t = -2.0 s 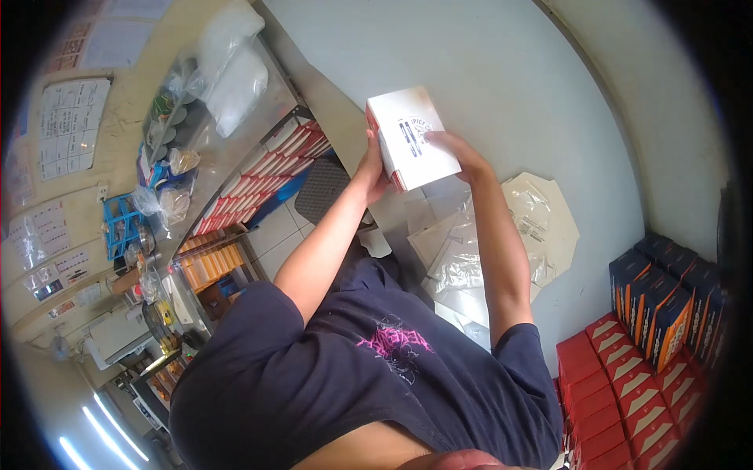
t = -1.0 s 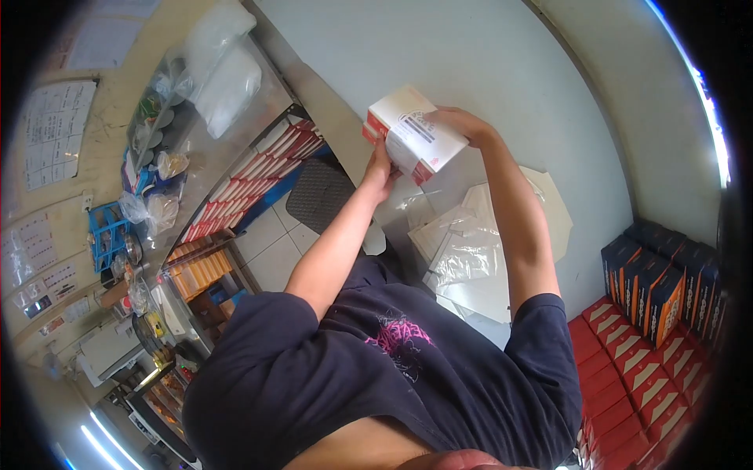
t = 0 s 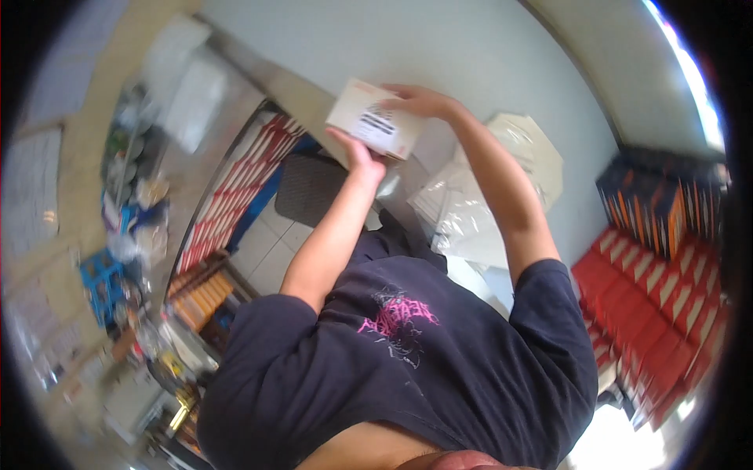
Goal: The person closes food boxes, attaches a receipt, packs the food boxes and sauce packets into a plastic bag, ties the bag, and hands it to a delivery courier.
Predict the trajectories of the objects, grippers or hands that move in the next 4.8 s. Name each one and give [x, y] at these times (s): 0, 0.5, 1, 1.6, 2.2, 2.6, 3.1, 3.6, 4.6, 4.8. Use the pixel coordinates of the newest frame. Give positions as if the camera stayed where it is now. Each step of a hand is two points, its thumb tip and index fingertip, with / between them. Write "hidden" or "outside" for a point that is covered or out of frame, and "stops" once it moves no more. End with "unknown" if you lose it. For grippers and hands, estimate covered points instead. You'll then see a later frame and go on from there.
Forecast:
stack of red and white food boxes with receipt: [375, 120] [378, 118] [378, 118] [378, 118] [378, 118] [378, 118] [378, 118] [378, 120] [397, 106] [423, 72]
clear plastic carrier bag: [471, 200] [471, 200] [471, 188] [364, 268] [254, 246] [254, 272] [291, 246] [286, 198] [269, 132] [263, 95]
left hand: [328, 127]/[365, 115] [422, 203]/[422, 192] [436, 206]/[430, 188] [340, 248]/[343, 244] [224, 247]/[217, 254] [213, 258]/[208, 249] [257, 292]/[257, 289] [318, 112]/[318, 107] [306, 52]/[312, 42] [235, 45]/[248, 20]
right hand: [381, 105]/[378, 91] [520, 188]/[536, 185] [501, 185]/[517, 175] [376, 257]/[399, 263] [278, 199]/[285, 193] [254, 230]/[232, 218] [315, 251]/[305, 240] [392, 157]/[444, 114] [427, 122]/[404, 107] [471, 102]/[432, 70]

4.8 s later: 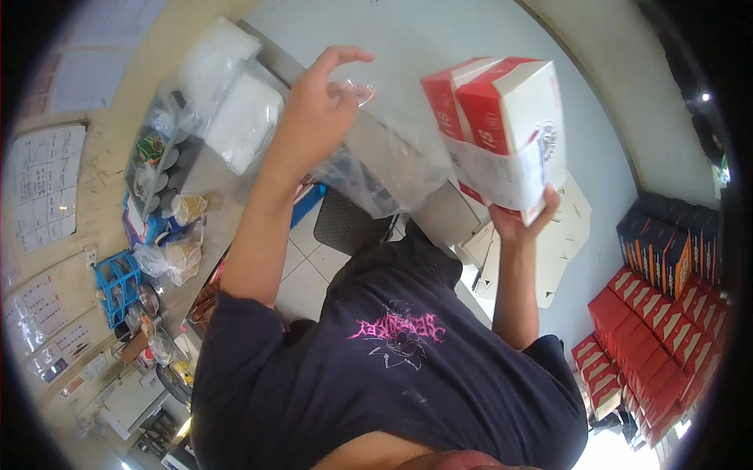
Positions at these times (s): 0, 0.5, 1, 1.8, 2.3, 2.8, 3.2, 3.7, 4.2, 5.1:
stack of red and white food boxes with receipt: [497, 135] [417, 169] [364, 189] [218, 120] [254, 117] [277, 92] [322, 107] [393, 141] [439, 168] [448, 177]
clear plastic carrier bag: [382, 159] [290, 142] [246, 136] [237, 88] [292, 86] [339, 64] [367, 89] [445, 127] [451, 153] [451, 165]
left hand: [354, 94]/[369, 66] [280, 173]/[300, 134] [263, 229]/[289, 212] [209, 253]/[187, 250] [273, 217]/[247, 212] [314, 187]/[307, 176] [286, 211]/[299, 209] [391, 203]/[401, 194] [424, 164]/[420, 149] [388, 167]/[407, 159]
right hand: [552, 189]/[517, 148] [460, 206]/[436, 176] [357, 212]/[344, 189] [238, 158]/[221, 136] [269, 153]/[254, 121] [296, 124]/[278, 101] [334, 134]/[323, 120] [418, 183]/[395, 155] [445, 183]/[446, 165] [466, 198]/[467, 161]

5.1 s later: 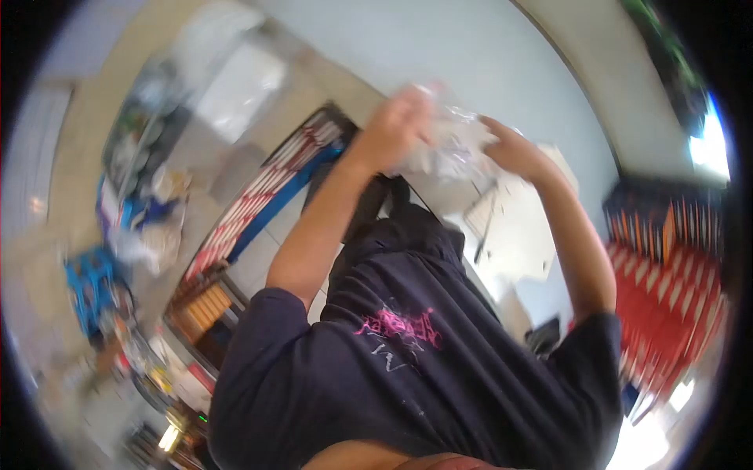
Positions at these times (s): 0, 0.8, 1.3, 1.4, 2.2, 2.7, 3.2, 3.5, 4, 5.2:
clear plastic carrier bag: [449, 139] [470, 152] [440, 149] stops
thin clear plastic glove: hidden hidden hidden hidden [121, 155] [109, 150] [122, 152] [124, 151] [123, 149] [84, 124]
left hand: [431, 103]/[445, 100] [415, 131]/[406, 127] [302, 128]/[298, 121] [257, 145]/[257, 146] [201, 173]/[203, 176] [198, 174]/[201, 176] [198, 174]/[201, 175] [197, 174]/[200, 176] [196, 175]/[198, 177] [106, 158]/[109, 160]
right hand: [487, 150]/[483, 120] [522, 158]/[531, 134] [489, 50]/[488, 37] [343, 14]/[331, 2] [117, 150]/[115, 145] [107, 150]/[110, 145] [128, 149]/[125, 140] [128, 144]/[127, 143] [123, 144]/[119, 142] [76, 135]/[89, 123]

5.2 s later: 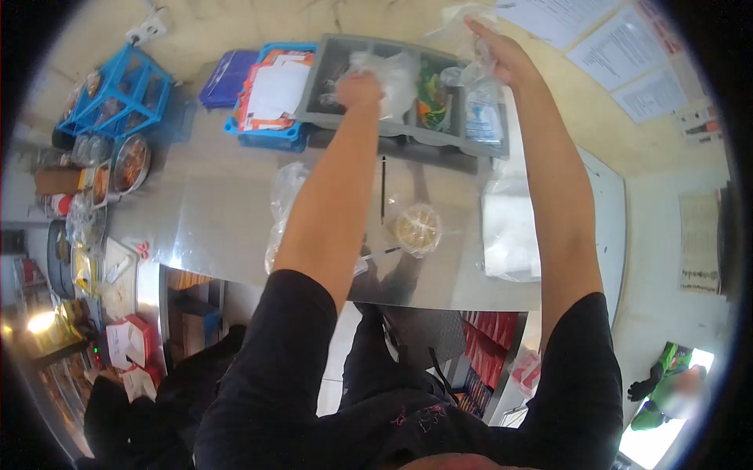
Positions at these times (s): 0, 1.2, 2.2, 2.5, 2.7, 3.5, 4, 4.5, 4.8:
stack of red and white food boxes with receipt: [527, 369] [527, 369] [527, 369] [527, 369] [527, 369] [526, 375] [530, 387] [504, 441] [515, 441]
clear plastic carrier bag: [525, 374] [525, 374] [556, 402] [568, 414] [573, 412] [556, 403] [556, 417] [536, 461] [543, 461]
thin clear plastic glove: [468, 35] [543, 455] [538, 368] hidden hidden hidden hidden hidden hidden
left hand: [375, 69]/[368, 73] [541, 450]/[545, 445] [581, 410]/[588, 401] [580, 413]/[586, 402] [568, 406]/[581, 393] [575, 404]/[577, 400] [566, 415]/[570, 404] [535, 465]/[542, 448] [551, 457]/[547, 447]
right hand: [459, 24]/[455, 35] [549, 450]/[548, 447] [536, 370]/[535, 363] [556, 398]/[557, 393] [579, 417]/[581, 415] [554, 388]/[562, 381] [562, 413]/[567, 407] [545, 459]/[551, 454] [557, 450]/[563, 443]

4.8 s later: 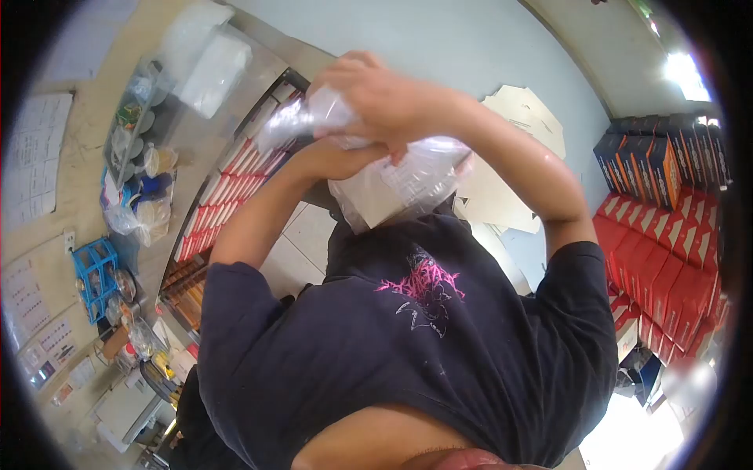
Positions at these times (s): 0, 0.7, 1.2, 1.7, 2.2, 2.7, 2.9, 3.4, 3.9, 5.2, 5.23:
stack of red and white food boxes with receipt: [398, 182] [301, 216] [205, 196] [212, 247] [210, 230] [287, 150] [383, 121] [423, 121] stops
clear plastic carrier bag: [386, 170] [256, 230] [151, 221] [165, 249] [159, 235] [229, 145] [357, 102] [462, 119] [455, 117] [439, 115] [439, 115]
thin white cable tie: hidden hidden hidden hidden [114, 93] [299, 54] [401, 79] [464, 95] [453, 103] [440, 101] [439, 100]
left hand: [392, 151]/[398, 142] [254, 191]/[268, 177] [160, 225]/[163, 217] [161, 252]/[171, 259] [155, 241]/[165, 247] [234, 142]/[242, 146] [357, 91]/[366, 95] [455, 96]/[460, 89] [447, 96]/[431, 91] [439, 98]/[429, 92] [438, 98]/[429, 93]
right hand: [350, 130]/[327, 114] [225, 185]/[193, 220] [155, 214]/[160, 220] [134, 119]/[133, 117] [108, 92]/[112, 90] [302, 41]/[303, 36] [415, 73]/[412, 70] [464, 101]/[460, 95] [463, 109]/[453, 107] [455, 98]/[444, 95] [455, 98]/[443, 96]

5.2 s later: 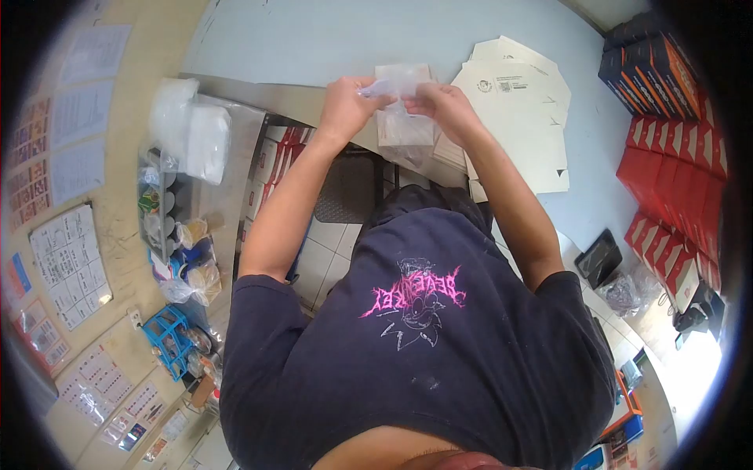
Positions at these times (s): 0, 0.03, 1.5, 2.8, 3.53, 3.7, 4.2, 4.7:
thin white cable tie: [401, 99] [399, 98] [386, 113] [390, 111] [392, 109] [392, 109] [394, 108] [388, 116]
right hand: [413, 89]/[404, 90] [413, 90]/[404, 91] [393, 110]/[394, 109] [390, 113]/[390, 112] [396, 110]/[396, 109] [394, 112]/[395, 111] [397, 111]/[397, 110] [392, 125]/[400, 116]

